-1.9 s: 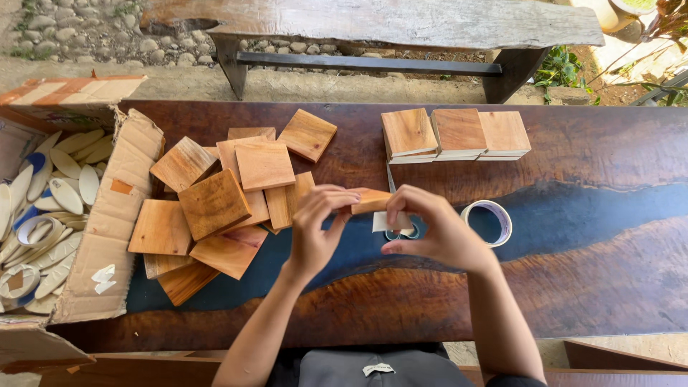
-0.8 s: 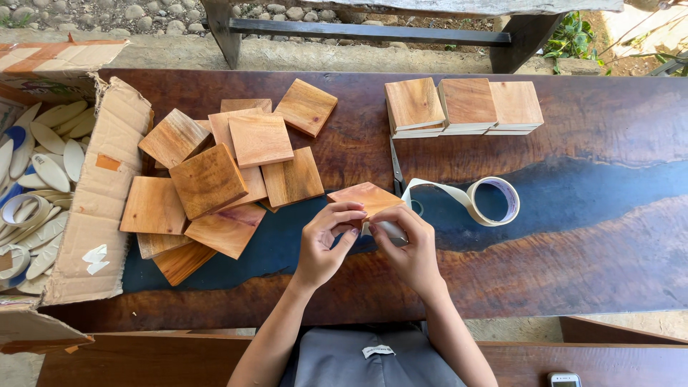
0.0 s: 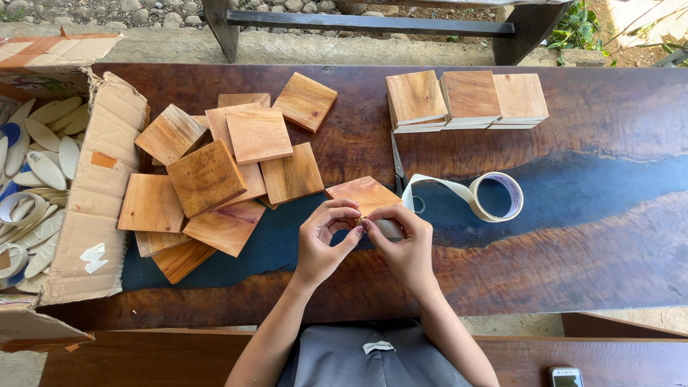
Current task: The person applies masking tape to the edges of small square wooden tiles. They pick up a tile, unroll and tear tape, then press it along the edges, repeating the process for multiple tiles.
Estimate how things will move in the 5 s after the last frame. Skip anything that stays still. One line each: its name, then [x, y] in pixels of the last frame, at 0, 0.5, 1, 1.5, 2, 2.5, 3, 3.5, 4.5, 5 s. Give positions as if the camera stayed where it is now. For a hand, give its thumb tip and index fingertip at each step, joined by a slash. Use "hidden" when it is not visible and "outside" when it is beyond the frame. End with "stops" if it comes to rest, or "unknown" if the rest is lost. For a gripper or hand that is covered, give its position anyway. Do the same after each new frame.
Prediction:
right hand: [365, 223]/[368, 219] [363, 224]/[366, 220] [362, 222]/[364, 220] [361, 221]/[363, 221] [361, 221]/[365, 220] [365, 222]/[377, 206] [360, 221]/[372, 208] [361, 221]/[369, 212] [365, 218]/[371, 208] [366, 215]/[372, 205]

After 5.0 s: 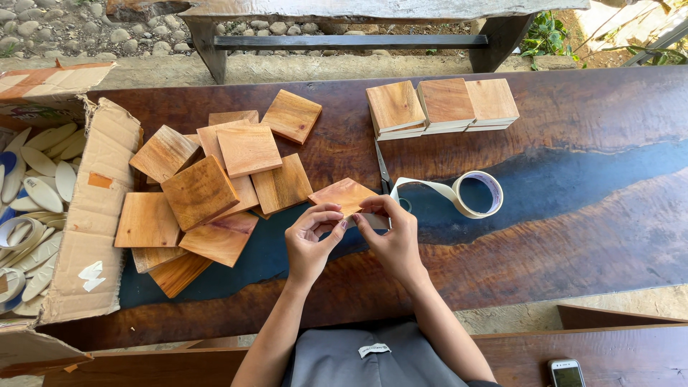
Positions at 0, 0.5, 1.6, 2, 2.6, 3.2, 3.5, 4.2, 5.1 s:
right hand: [354, 215]/[359, 205] [353, 216]/[360, 206] [360, 217]/[370, 199] [364, 217]/[371, 199] [370, 216]/[374, 211] [369, 216]/[371, 211] [368, 216]/[371, 211] [368, 215]/[370, 209] [345, 228]/[367, 202]

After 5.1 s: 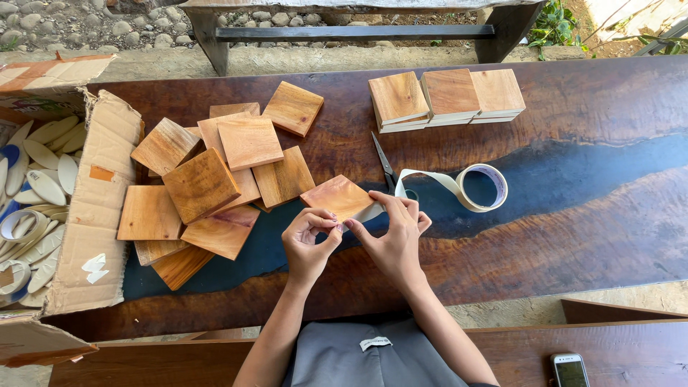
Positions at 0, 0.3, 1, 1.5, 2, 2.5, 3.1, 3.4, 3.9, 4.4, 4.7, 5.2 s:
square wooden tile: [339, 200] [337, 199] [338, 200] [335, 202] [327, 204] [309, 211] [311, 210] [316, 210] [323, 219] stops
roll of masking tape: [482, 187] [482, 187] [482, 187] [482, 187] [482, 187] [509, 195] [531, 191] [533, 190] [525, 204] stops
black-handled scissors: [388, 170] [388, 170] [388, 170] [388, 170] [388, 170] [394, 185] [433, 206] [434, 207] [430, 212] [434, 202] [456, 144] [572, 153]
left hand: [342, 225]/[336, 225] [340, 226]/[336, 227] [338, 227]/[332, 229] [334, 224]/[330, 226] [323, 223]/[317, 222] [310, 237]/[301, 236] [313, 239]/[305, 237] [316, 234]/[308, 231] [322, 244]/[314, 243] [319, 249]/[314, 250] [325, 250]/[319, 258] [316, 244]/[310, 247]
right hand: [347, 222]/[369, 195] [353, 218]/[370, 195] [367, 209]/[372, 196] [373, 206]/[372, 196] [427, 198]/[411, 178] [460, 191]/[458, 182] [488, 190]/[491, 191] [490, 190]/[493, 192] [447, 200]/[448, 194] [459, 204]/[453, 204] [471, 171]/[468, 167] [605, 170]/[594, 164]

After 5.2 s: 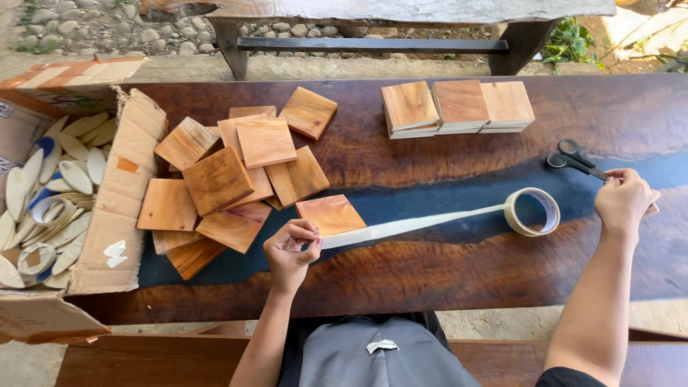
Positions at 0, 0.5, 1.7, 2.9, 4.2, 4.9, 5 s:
square wooden tile: [331, 217] [343, 219] [341, 214] [345, 215] [360, 209] stops
left hand: [324, 240]/[318, 241] [334, 237]/[327, 238] [333, 236]/[328, 237] [338, 239]/[331, 238] [364, 219]/[369, 199] [345, 207]/[345, 206] [345, 207]/[341, 201]
right hand: [616, 182]/[604, 176] [386, 214]/[369, 200] [371, 220]/[372, 220] [374, 220]/[375, 219] [385, 200]/[383, 202] stops

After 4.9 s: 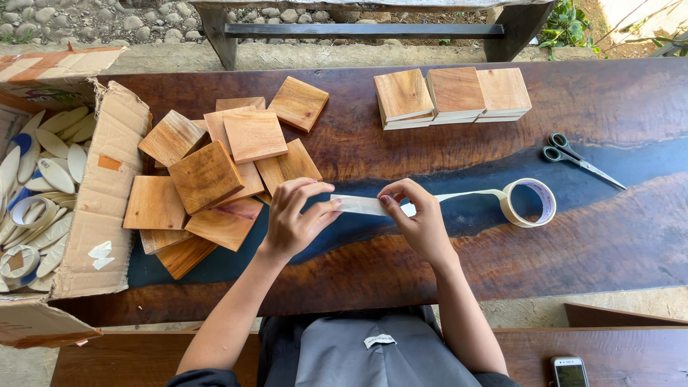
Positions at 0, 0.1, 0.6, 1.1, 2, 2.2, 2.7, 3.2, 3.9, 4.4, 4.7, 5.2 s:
square wooden tile: [358, 205] [358, 205] [360, 208] [355, 203] [364, 204] [365, 204] [366, 202] [364, 200] [373, 207] [368, 206] [347, 194] [332, 194]
roll of masking tape: [528, 202] [528, 202] [528, 202] [528, 202] [528, 202] [528, 202] [528, 202] [528, 202] [528, 202] [528, 202] [509, 208] [482, 208]
left hand: [340, 203]/[340, 202] [340, 203]/[336, 198] [336, 199]/[349, 195] [341, 206]/[337, 186] [350, 199]/[361, 197] [353, 198]/[366, 197] [353, 199]/[377, 201] [351, 198]/[385, 202] [367, 221]/[389, 189] [364, 203]/[372, 214] [345, 204]/[350, 210] [320, 202]/[318, 210]
right hand: [383, 195]/[379, 198] [383, 196]/[379, 198] [380, 198]/[378, 199] [377, 197]/[375, 200] [379, 198]/[374, 199] [381, 211]/[377, 197] [377, 225]/[380, 203] [379, 224]/[383, 199] [378, 223]/[384, 197] [391, 220]/[389, 214] [390, 215]/[389, 209] [457, 204]/[458, 187]

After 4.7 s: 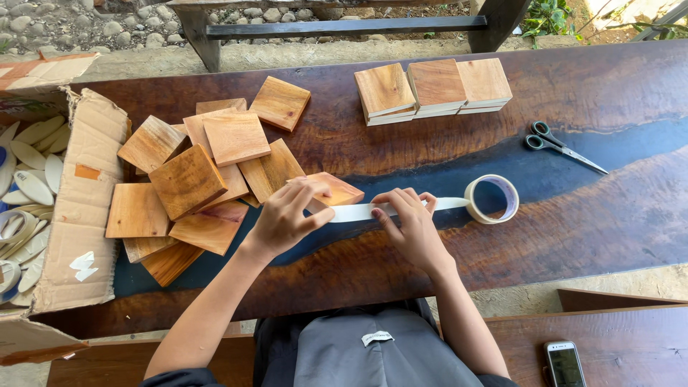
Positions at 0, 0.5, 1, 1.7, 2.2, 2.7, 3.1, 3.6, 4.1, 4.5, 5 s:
square wooden tile: [330, 192] [314, 194] [333, 207] [331, 212] [328, 210] [333, 214] [332, 214] [347, 216] stops
roll of masking tape: [491, 199] [466, 200] stops
left hand: [328, 203]/[333, 209] [303, 202]/[301, 210] [326, 213]/[320, 224] [323, 220]/[315, 234] [320, 218]/[309, 232] [326, 227]/[312, 237] [325, 225]/[313, 235] [334, 222]/[317, 215] [330, 226]/[321, 228] [334, 230]/[329, 236] [337, 231]/[330, 235]
right hand: [374, 212]/[373, 206] [441, 197]/[441, 181] [391, 207]/[380, 197] [349, 232]/[360, 233] [361, 225]/[371, 228] [362, 226]/[367, 223] [361, 223]/[367, 220] [375, 212]/[380, 216] [377, 223]/[384, 228] [385, 227]/[391, 232] [389, 230]/[395, 235]

